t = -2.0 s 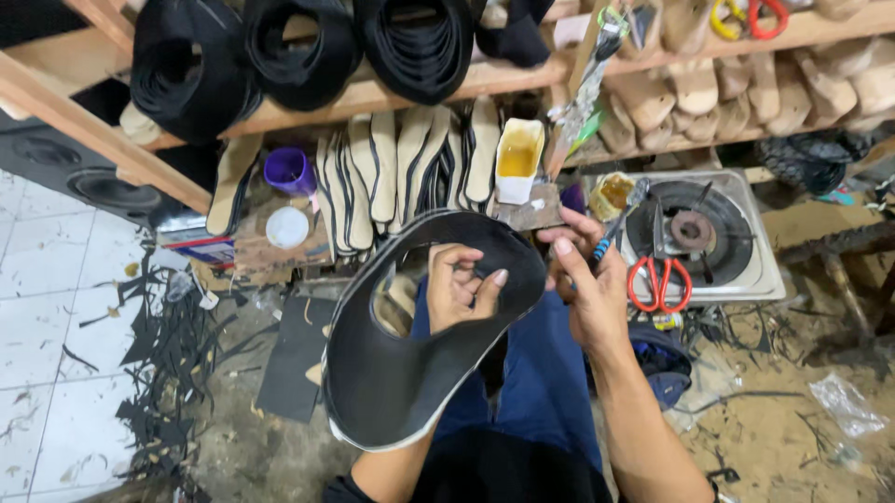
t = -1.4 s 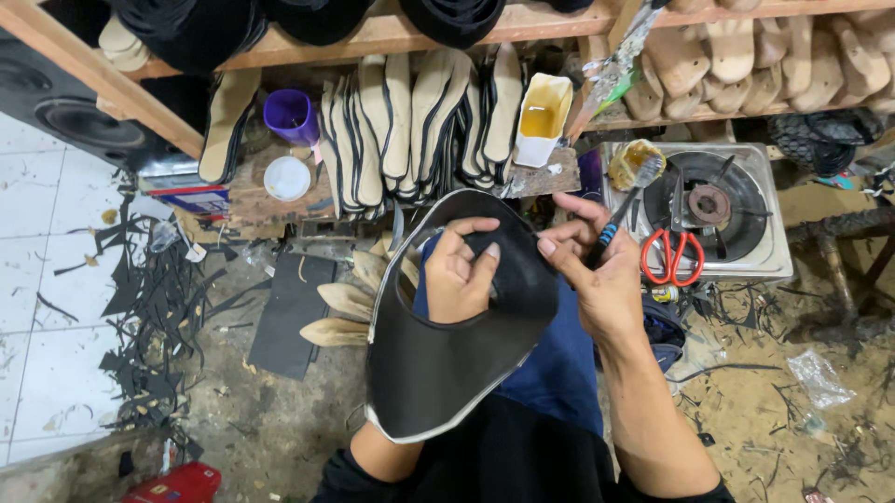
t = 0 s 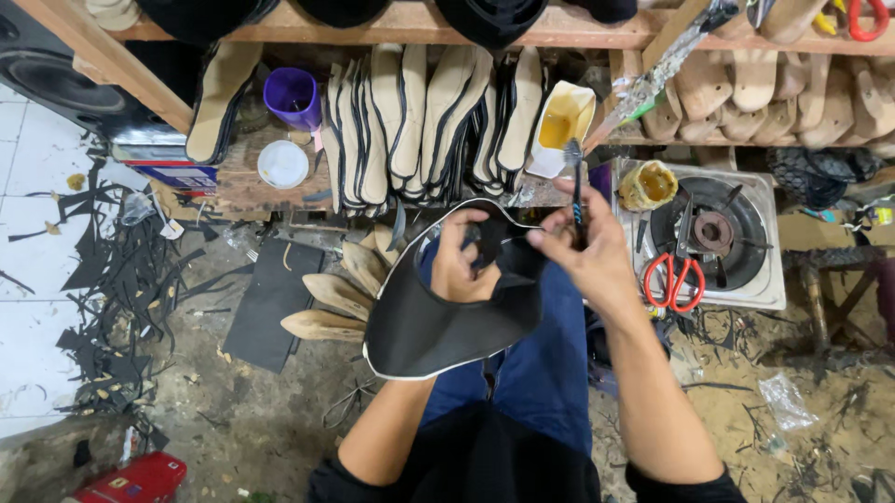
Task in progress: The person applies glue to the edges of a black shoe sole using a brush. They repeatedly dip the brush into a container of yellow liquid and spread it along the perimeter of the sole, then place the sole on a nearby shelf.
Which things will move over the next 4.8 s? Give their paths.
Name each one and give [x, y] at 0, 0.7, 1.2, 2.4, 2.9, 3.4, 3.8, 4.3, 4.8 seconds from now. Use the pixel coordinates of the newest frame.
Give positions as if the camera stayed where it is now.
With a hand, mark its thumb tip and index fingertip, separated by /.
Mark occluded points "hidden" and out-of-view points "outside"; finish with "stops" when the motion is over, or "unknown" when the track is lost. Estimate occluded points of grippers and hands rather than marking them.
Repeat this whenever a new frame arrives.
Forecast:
black shoe upper with white edge: [447, 319] [433, 319] [419, 306] [423, 248] [435, 262] [447, 287] [457, 272] [448, 280] [444, 282]
black and blue glue toothbrush: [578, 196] [565, 131] [592, 146] [486, 254] [501, 251] [503, 245] [508, 277] [499, 269] [502, 249]
left hand: [505, 259]/[482, 213] [464, 271]/[446, 230] [449, 266]/[428, 229] [454, 256]/[451, 223] [456, 261]/[450, 225] [453, 258]/[435, 219] [460, 259]/[436, 215] [456, 264]/[434, 220] [451, 261]/[438, 218]
right hand: [543, 230]/[565, 186] [576, 120]/[578, 118] [617, 137]/[620, 131] [509, 262]/[499, 249] [522, 267]/[519, 261] [515, 272]/[509, 265] [521, 272]/[518, 265] [522, 270]/[518, 266] [523, 273]/[514, 260]

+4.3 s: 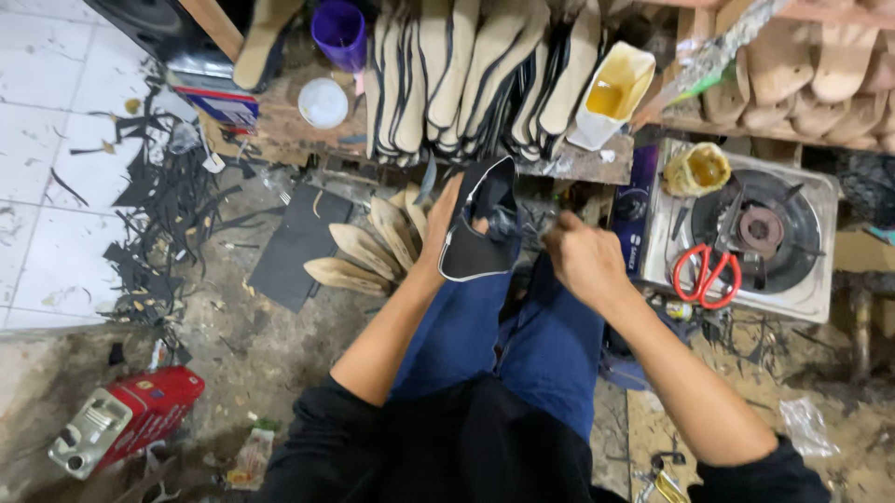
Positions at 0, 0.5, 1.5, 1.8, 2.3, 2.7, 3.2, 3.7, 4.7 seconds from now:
black shoe upper with white edge: [478, 235] [473, 238] [441, 231] [438, 239] [527, 254] [508, 251] [401, 232] [400, 280] [481, 276]
black and blue glue toothbrush: [531, 233] [537, 213] [580, 219] [626, 193] [583, 240] [568, 249] [746, 191] [740, 183] [766, 179]
left hand: [489, 219]/[472, 172] [483, 218]/[476, 172] [475, 206]/[461, 164] [501, 205]/[480, 156] [537, 231]/[528, 171] [523, 213]/[514, 159] [502, 227]/[493, 191] [501, 232]/[494, 201] [523, 220]/[525, 187]
right hand: [555, 238]/[551, 233] [556, 241]/[548, 227] [589, 232]/[588, 217] [636, 218]/[633, 200] [592, 252]/[586, 231] [582, 274]/[574, 253] [745, 197]/[753, 192] [749, 188]/[749, 190] [753, 184]/[760, 172]

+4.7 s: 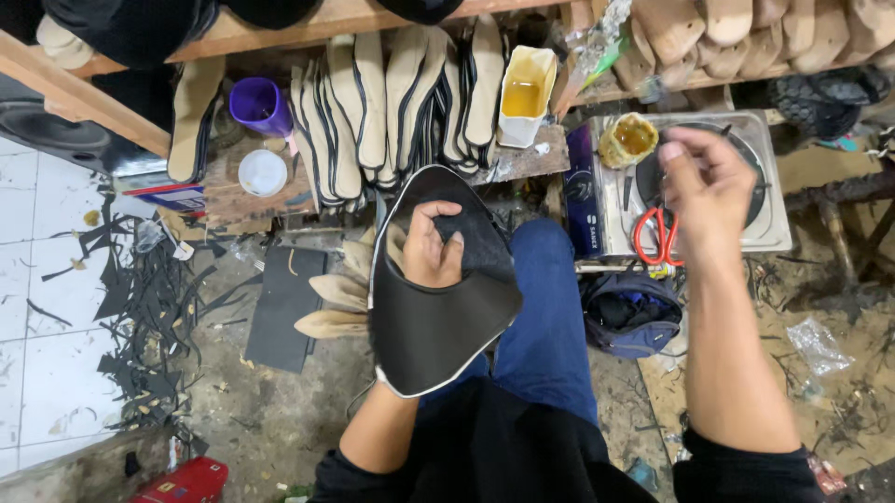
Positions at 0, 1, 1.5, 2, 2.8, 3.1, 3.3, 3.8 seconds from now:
black shoe upper with white edge: [441, 298] [413, 295] [442, 314] [437, 301] [472, 283] [466, 287] [442, 307] [464, 301]
black and blue glue toothbrush: [671, 141] [529, 248] [512, 255] [520, 239] [514, 252] [515, 247] [521, 254] [519, 264]
left hand: [465, 235]/[458, 205] [446, 243]/[427, 191] [450, 245]/[433, 193] [440, 243]/[407, 188] [476, 267]/[446, 209] [465, 260]/[453, 222] [461, 267]/[449, 220] [463, 259]/[454, 261]
right hand: [661, 148]/[665, 136] [540, 261]/[536, 242] [529, 268]/[526, 252] [538, 255]/[535, 238] [523, 256]/[517, 242] [536, 258]/[528, 244] [552, 259]/[544, 246] [544, 264]/[538, 252]

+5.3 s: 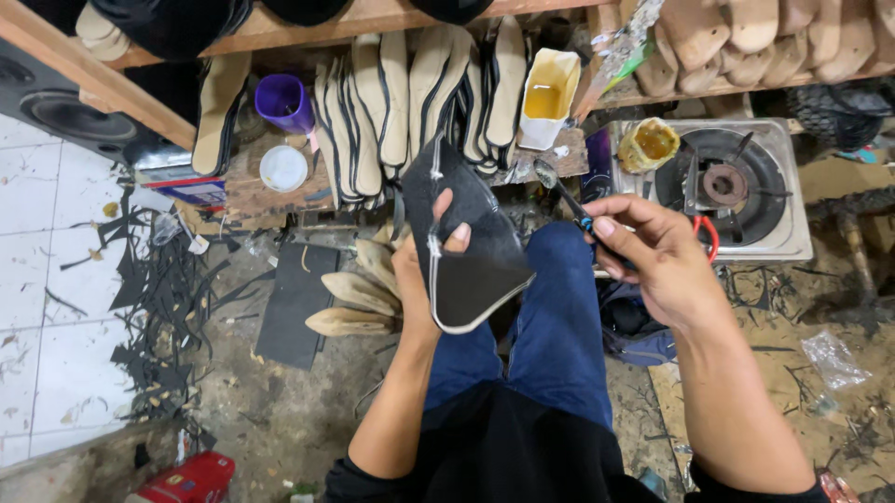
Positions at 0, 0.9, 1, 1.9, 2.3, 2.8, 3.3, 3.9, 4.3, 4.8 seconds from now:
black shoe upper with white edge: [468, 245] [353, 284] [366, 250] [379, 291] [369, 228] [399, 160] [416, 186] [423, 311] [428, 329] [412, 323]
black and blue glue toothbrush: [575, 207] [668, 58] [616, 93] [596, 103] [587, 108] [565, 204] [555, 209] [551, 230] [541, 241] [545, 237]
left hand: [463, 235]/[447, 199] [449, 229]/[431, 203] [457, 230]/[436, 196] [427, 244]/[432, 230] [420, 228]/[429, 220] [466, 222]/[462, 253] [469, 233]/[470, 235] [437, 219]/[442, 196] [412, 217]/[412, 192] [407, 221]/[407, 199]
right hand: [603, 224]/[590, 210] [648, 85]/[645, 83] [618, 103]/[617, 98] [552, 90]/[556, 87] [598, 106]/[606, 111] [570, 212]/[571, 190] [569, 224]/[568, 201] [565, 246]/[563, 224] [557, 255]/[555, 234] [557, 245]/[555, 228]

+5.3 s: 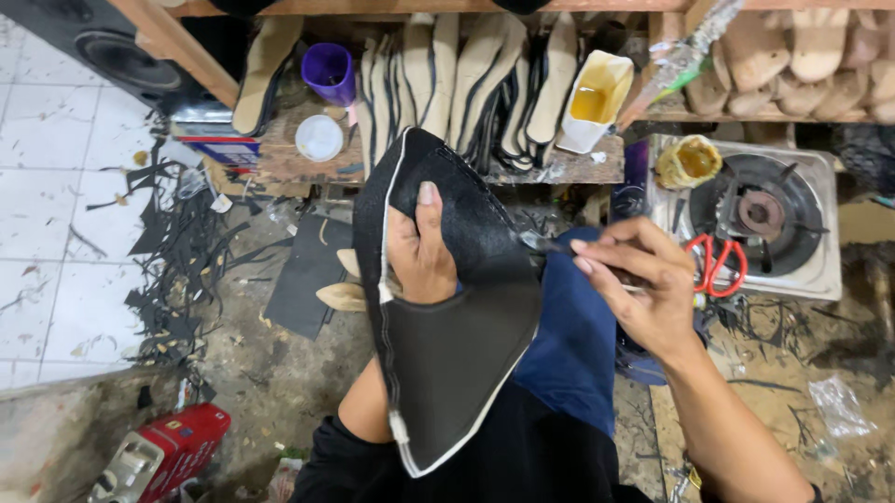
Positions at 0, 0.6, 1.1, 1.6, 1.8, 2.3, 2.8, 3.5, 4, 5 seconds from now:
black shoe upper with white edge: [447, 307] [467, 303] [451, 312] [442, 284] [470, 275] [484, 270] [486, 276] [509, 268] [502, 275] [462, 246]
black and blue glue toothbrush: [571, 250] [570, 234] [611, 103] [627, 121] [634, 137] [605, 215] [593, 216] [657, 221] [592, 214] [611, 105]
left hand: [446, 206]/[440, 182] [446, 210]/[433, 180] [472, 224]/[453, 235] [455, 198]/[471, 203] [478, 188]/[496, 185] [512, 218]/[532, 215] [512, 229]/[533, 226] [537, 229]/[540, 213] [530, 238]/[532, 216] [503, 244]/[507, 230]
right hand: [582, 258]/[582, 236] [586, 254]/[586, 232] [627, 106]/[631, 106] [644, 110]/[650, 111] [641, 151]/[646, 134] [606, 228]/[612, 207] [595, 231]/[598, 209] [574, 245]/[580, 216] [604, 229]/[605, 204] [630, 103]/[627, 101]

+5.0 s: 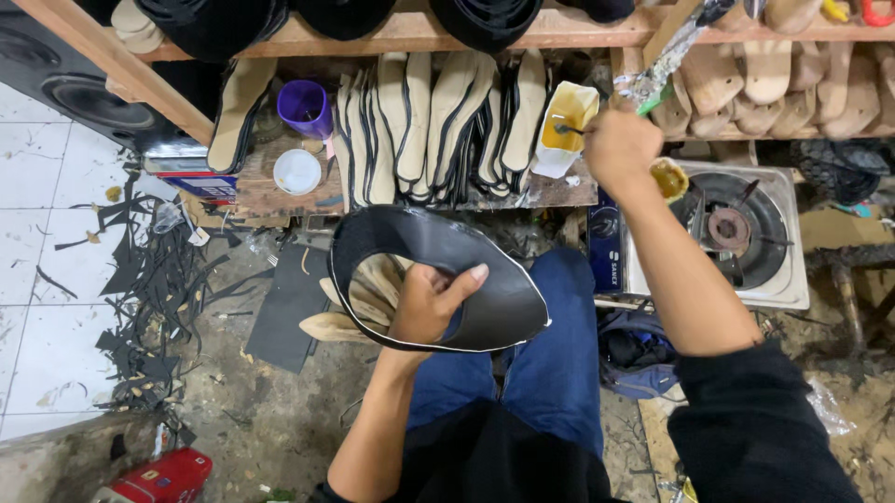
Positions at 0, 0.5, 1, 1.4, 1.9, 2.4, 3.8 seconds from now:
black shoe upper with white edge: [441, 277] [420, 267] [458, 252] [449, 253] [412, 257] [406, 285] [456, 315]
black and blue glue toothbrush: [579, 131] [592, 145] [577, 228] [576, 239] [593, 252] [592, 249] [558, 244]
left hand: [481, 273]/[483, 258] [461, 256]/[467, 249] [509, 256]/[515, 241] [500, 255]/[503, 237] [473, 240]/[475, 226] [450, 237]/[446, 226] [457, 241]/[454, 232]
right hand: [596, 130]/[594, 127] [603, 130]/[616, 132] [592, 239]/[591, 218] [590, 253]/[588, 230] [601, 256]/[600, 234] [606, 260]/[607, 238] [570, 253]/[571, 232]

